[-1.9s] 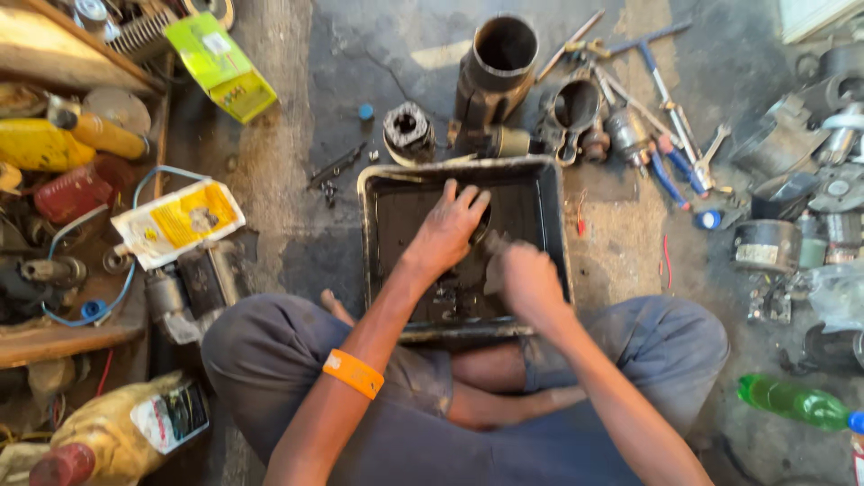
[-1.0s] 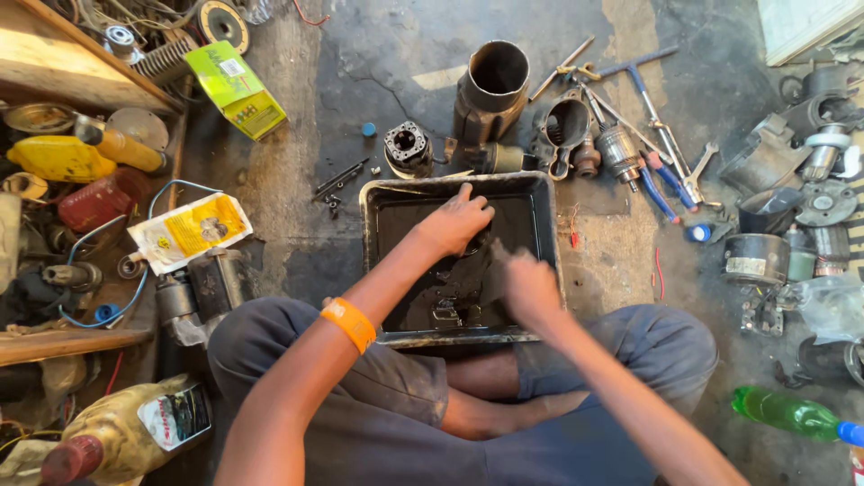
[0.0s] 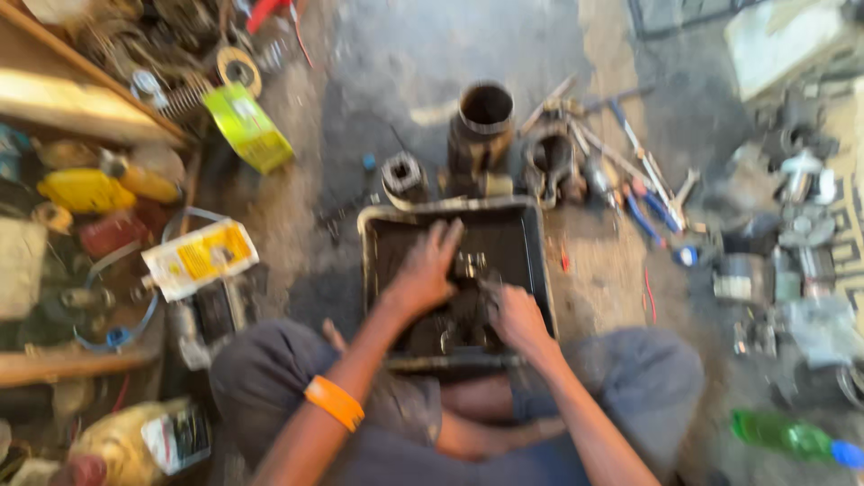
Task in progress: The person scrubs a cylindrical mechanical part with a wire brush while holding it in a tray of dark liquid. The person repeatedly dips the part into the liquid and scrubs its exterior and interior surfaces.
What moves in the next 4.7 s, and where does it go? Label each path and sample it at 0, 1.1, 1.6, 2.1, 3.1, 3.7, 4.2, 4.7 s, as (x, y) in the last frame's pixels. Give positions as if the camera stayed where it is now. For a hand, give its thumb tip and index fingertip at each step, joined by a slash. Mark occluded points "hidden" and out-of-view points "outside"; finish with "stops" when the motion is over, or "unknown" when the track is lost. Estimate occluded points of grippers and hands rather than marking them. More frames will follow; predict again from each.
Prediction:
small wire brush: (487, 288) (482, 303) (486, 282) (474, 286) (471, 297) (476, 294) (473, 308) (482, 279)
left hand: (454, 292)/(457, 224) (448, 293)/(467, 243) (456, 295)/(466, 244) (454, 296)/(466, 246) (456, 298)/(466, 247) (450, 287)/(470, 250) (454, 292)/(473, 254) (454, 294)/(469, 261)

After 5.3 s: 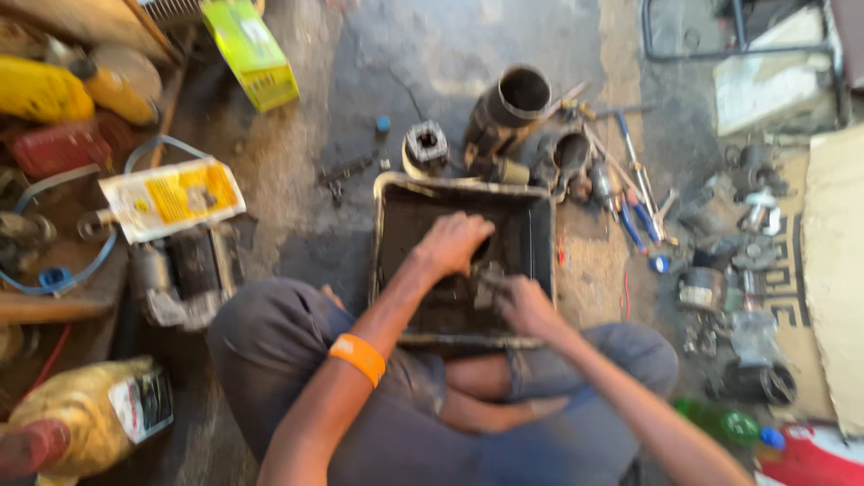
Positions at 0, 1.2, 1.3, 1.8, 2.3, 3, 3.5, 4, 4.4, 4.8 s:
round metal end cap: (477, 251) (478, 253) (477, 256) (471, 257) (471, 266) (468, 266) (467, 270) (470, 270) (470, 263) (462, 256)
left hand: (467, 269)/(486, 242) (462, 262)/(486, 228) (462, 264)/(485, 234) (463, 265)/(484, 243) (463, 261)/(483, 247) (461, 267)/(483, 251) (458, 270)/(482, 253) (462, 273)/(484, 258) (461, 272)/(486, 254) (448, 266)/(479, 228)
right hand: (495, 295)/(491, 283) (493, 292)/(490, 285) (485, 293)/(481, 284) (487, 294)/(485, 290) (493, 299)/(483, 278) (490, 305)/(484, 290) (486, 305)/(480, 287) (494, 314)/(485, 297) (491, 304)/(483, 286) (504, 314)/(502, 294)

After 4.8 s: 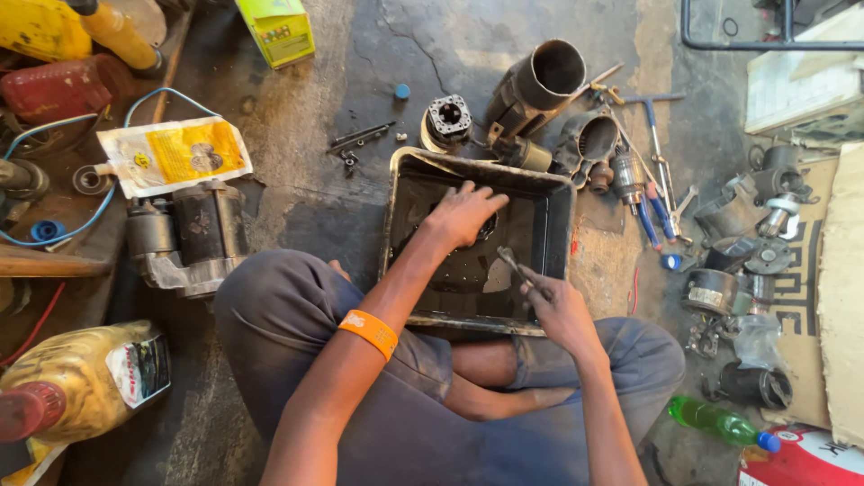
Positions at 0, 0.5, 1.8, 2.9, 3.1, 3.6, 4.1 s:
round metal end cap: (482, 225) (485, 225) (487, 227) (482, 201) (460, 205) (469, 206) (470, 203)
small wire brush: (516, 267) (493, 278) (547, 248) (498, 254) (502, 250) (509, 234) (493, 205)
left hand: (467, 234)/(503, 197) (467, 239)/(500, 195) (485, 252)/(496, 206) (486, 175)/(472, 186) (455, 172)/(444, 185) (467, 214)/(463, 181) (471, 224)/(464, 189)
right hand: (524, 289)/(522, 268) (513, 295)/(507, 280) (552, 259)/(549, 245) (512, 270)/(507, 253) (515, 268)/(512, 251) (522, 256)/(517, 236) (503, 238)/(496, 210)

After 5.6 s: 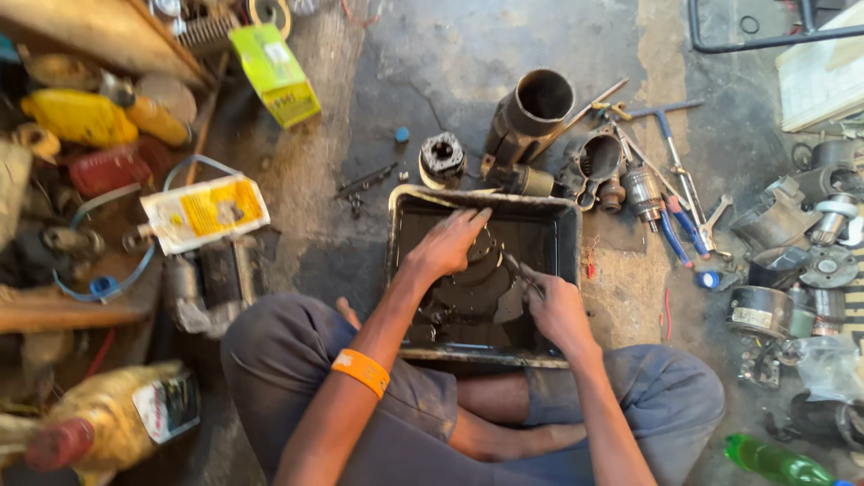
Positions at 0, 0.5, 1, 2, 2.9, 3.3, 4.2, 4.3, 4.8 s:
round metal end cap: (481, 247) (470, 234) (478, 240) (480, 243) (478, 243) (479, 235) (489, 239) (500, 238) (489, 237)
small wire brush: (517, 270) (485, 238) (494, 253) (495, 253) (495, 261) (500, 235) (511, 242) stops
left hand: (465, 259)/(484, 207) (472, 256)/(462, 220) (469, 255)/(467, 221) (469, 257)/(470, 208) (471, 260)/(468, 211) (471, 261)/(472, 219) (474, 256)/(485, 210) (481, 252)/(494, 210) (487, 261)/(481, 210)
right hand: (517, 278)/(516, 261) (495, 261)/(490, 238) (501, 274)/(495, 246) (509, 271)/(504, 245) (506, 281)/(500, 251) (510, 278)/(508, 249) (521, 270)/(519, 239) (522, 275)/(519, 245) (523, 269)/(523, 246)

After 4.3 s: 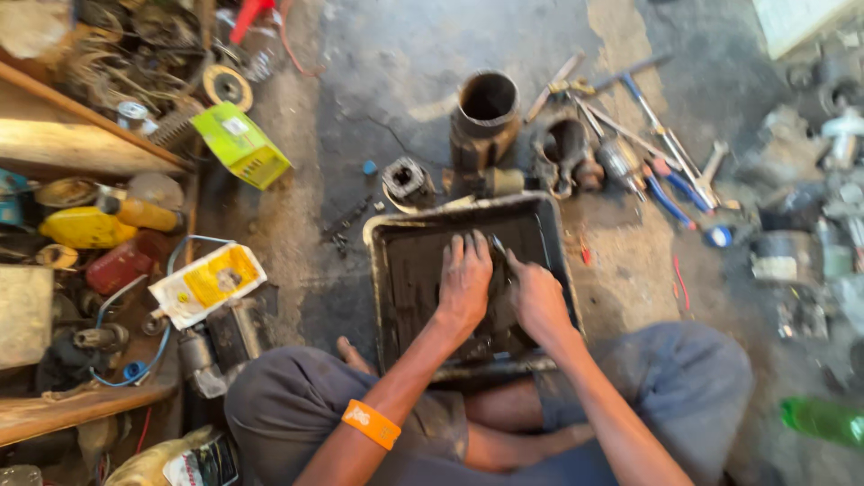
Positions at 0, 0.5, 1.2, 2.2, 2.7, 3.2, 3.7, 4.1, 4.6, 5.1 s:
round metal end cap: (486, 259) (477, 260) (472, 253) (471, 261) (478, 265) (475, 262) (472, 260) (472, 262) (477, 266) (469, 262)
small wire brush: (505, 254) (506, 260) (509, 264) (504, 265) (506, 266) (488, 286) (493, 277) (497, 279) (500, 279) (488, 262)
left hand: (471, 277)/(472, 233) (480, 284)/(464, 234) (493, 271)/(467, 232) (476, 287)/(468, 241) (484, 283)/(455, 237) (467, 277)/(478, 236) (462, 282)/(477, 236) (460, 283)/(478, 234) (468, 282)/(458, 230) (466, 282)/(462, 239)
right hand: (517, 292)/(508, 261) (517, 285)/(514, 261) (516, 282)/(510, 255) (515, 289)/(511, 265) (520, 285)/(515, 266) (500, 307)/(490, 284) (507, 295)/(497, 276) (513, 294)/(506, 276) (515, 293)/(504, 272) (507, 288)/(501, 269)

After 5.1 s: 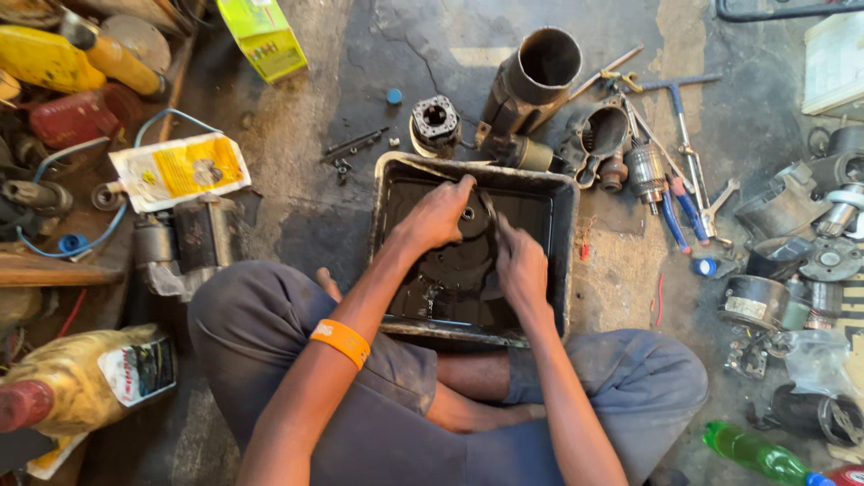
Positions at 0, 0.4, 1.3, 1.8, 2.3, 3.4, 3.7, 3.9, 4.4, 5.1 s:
small wire brush: (493, 219) (493, 251) (493, 224) (507, 241) (490, 228) (493, 232) (488, 237) (488, 228) (487, 239) (491, 231)
left hand: (459, 234)/(469, 189) (458, 234)/(468, 188) (458, 230)/(471, 184) (468, 238)/(461, 186) (456, 235)/(467, 195) (460, 235)/(478, 181) (470, 230)/(465, 184) (466, 224)/(465, 186) (477, 224)/(474, 189) (477, 221)/(477, 184)

